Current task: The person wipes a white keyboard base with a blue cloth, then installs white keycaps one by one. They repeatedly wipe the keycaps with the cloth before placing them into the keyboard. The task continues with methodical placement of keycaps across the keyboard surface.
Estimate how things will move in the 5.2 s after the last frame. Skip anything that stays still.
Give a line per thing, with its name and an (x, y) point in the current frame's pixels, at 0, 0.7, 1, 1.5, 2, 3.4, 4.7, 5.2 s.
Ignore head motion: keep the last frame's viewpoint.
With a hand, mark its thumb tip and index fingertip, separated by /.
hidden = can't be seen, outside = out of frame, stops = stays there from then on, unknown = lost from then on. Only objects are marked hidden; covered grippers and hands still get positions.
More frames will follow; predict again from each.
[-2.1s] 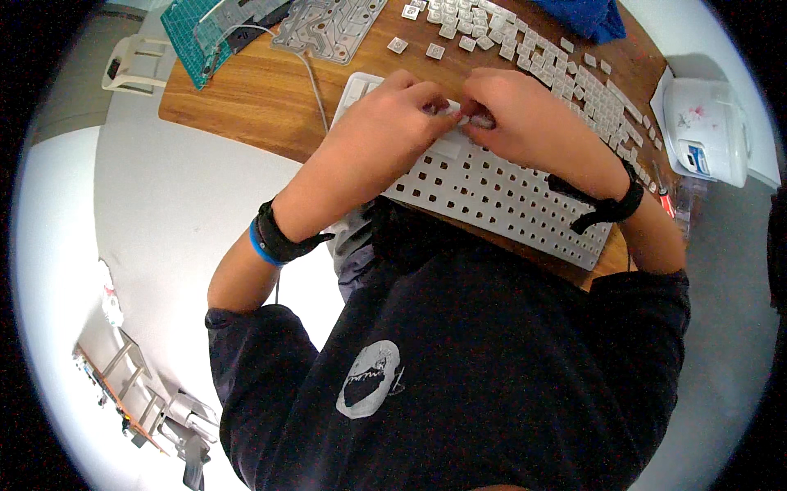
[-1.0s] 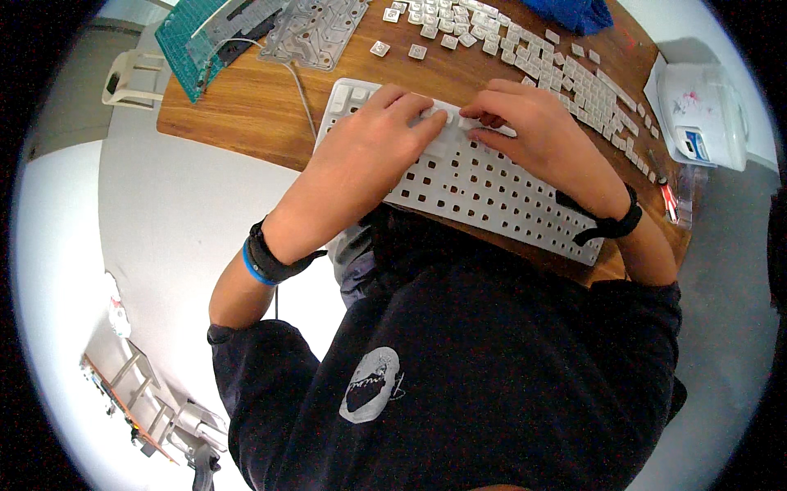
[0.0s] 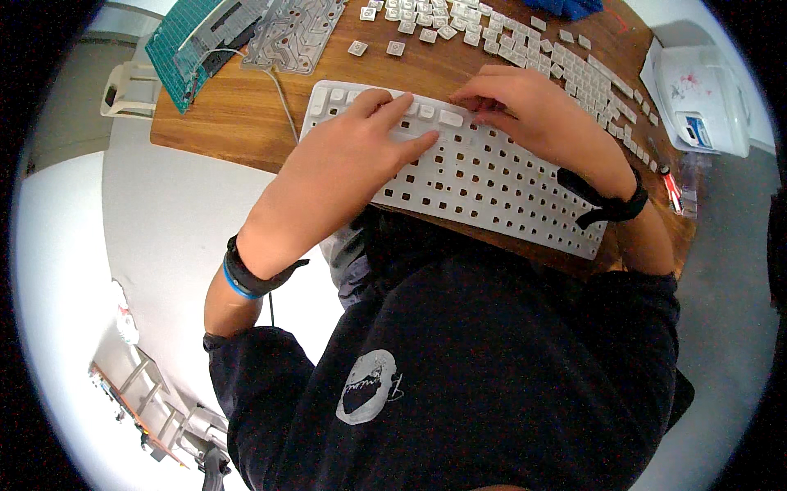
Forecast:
blue cloth: (566, 7) (566, 7) (566, 7) outside outside outside outside outside
small white keycap: (539, 23) (539, 23) (539, 23) (539, 23) hidden outside hidden hidden
left hand: (373, 158)/(434, 132) (367, 161)/(425, 139) (382, 163)/(419, 137) (517, 32)/(533, 33) (518, 9)/(529, 12) outside outside (551, 36)/(550, 30)
right hand: (476, 121)/(465, 103) (477, 141)/(452, 112) (505, 118)/(485, 86) outside outside outside outside outside

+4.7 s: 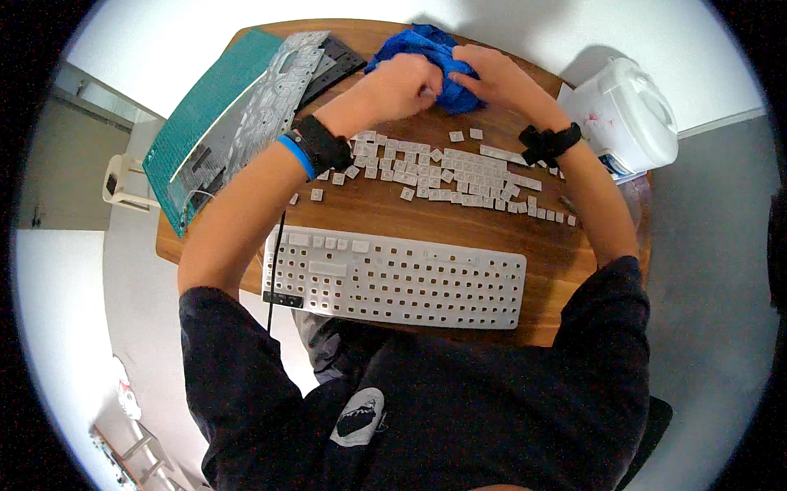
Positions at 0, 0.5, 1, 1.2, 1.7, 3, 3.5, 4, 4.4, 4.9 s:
blue cloth: (424, 61) (416, 61) (434, 64) (425, 63) (430, 63) (436, 67) stops
small white keycap: (456, 136) hidden hidden hidden (424, 84) (430, 75) (431, 85) (431, 86) (431, 87) hidden
left hand: (427, 95)/(433, 89) (456, 132)/(455, 126) (425, 94)/(415, 85) (423, 90)/(423, 79) (425, 81)/(428, 77) (426, 73)/(425, 76) (427, 83)/(425, 76) (427, 85)/(429, 79) (428, 86)/(428, 80) (429, 85)/(430, 86)
right hand: (451, 74)/(454, 60) (447, 77)/(450, 61) (436, 85)/(432, 58) (426, 96)/(419, 71) (433, 82)/(436, 68) (432, 85)/(446, 66) (432, 87)/(437, 69) (430, 96)/(435, 72) (434, 99)/(427, 69) (437, 91)/(434, 67)

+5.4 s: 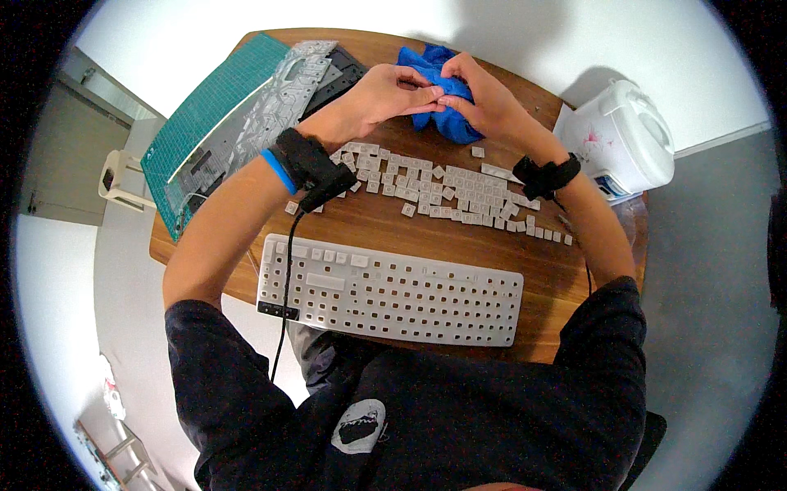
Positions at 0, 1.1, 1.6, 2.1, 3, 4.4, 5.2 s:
blue cloth: (441, 91) (438, 82) (443, 85) (442, 86) (443, 95) (445, 103) (442, 136)
small white keycap: (478, 152) (478, 152) (478, 152) (477, 140) hidden (401, 97) (390, 175)
left hand: (438, 90)/(437, 95) (470, 131)/(462, 134) (464, 144)/(464, 141) (469, 145)/(461, 137) (439, 96)/(428, 106) (397, 88)/(397, 94) (394, 179)/(406, 166)
right hand: (441, 103)/(443, 77) (464, 67)/(457, 49) (479, 77)/(472, 75) (477, 86)/(464, 72) (439, 105)/(430, 78) (469, 75)/(469, 57) (409, 161)/(400, 145)

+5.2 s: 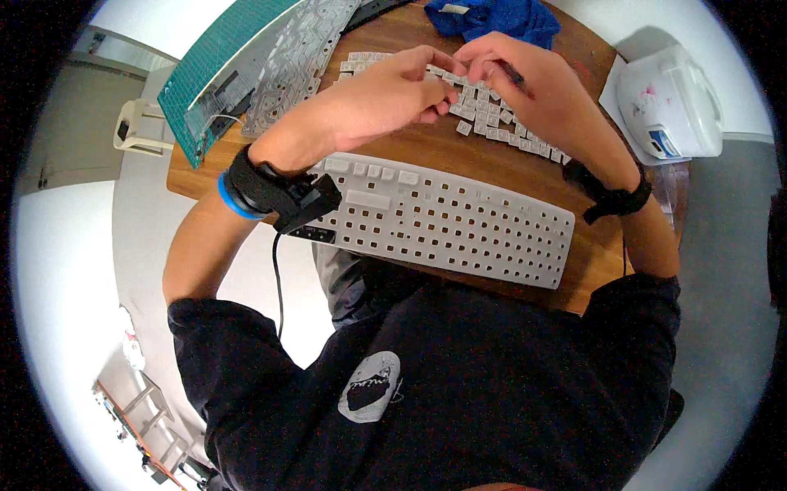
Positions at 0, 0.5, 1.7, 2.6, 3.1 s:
small white keycap: (452, 82) (443, 147) (437, 178) (426, 179) (411, 178)
left hand: (455, 89)/(466, 79) (452, 149)/(466, 138) (432, 182)/(443, 144) (414, 188)/(427, 150) (380, 200)/(395, 174)
right hand: (473, 72)/(463, 55) (445, 171)/(439, 129) (458, 177)/(461, 167) (442, 186)/(441, 166) (450, 186)/(446, 171)

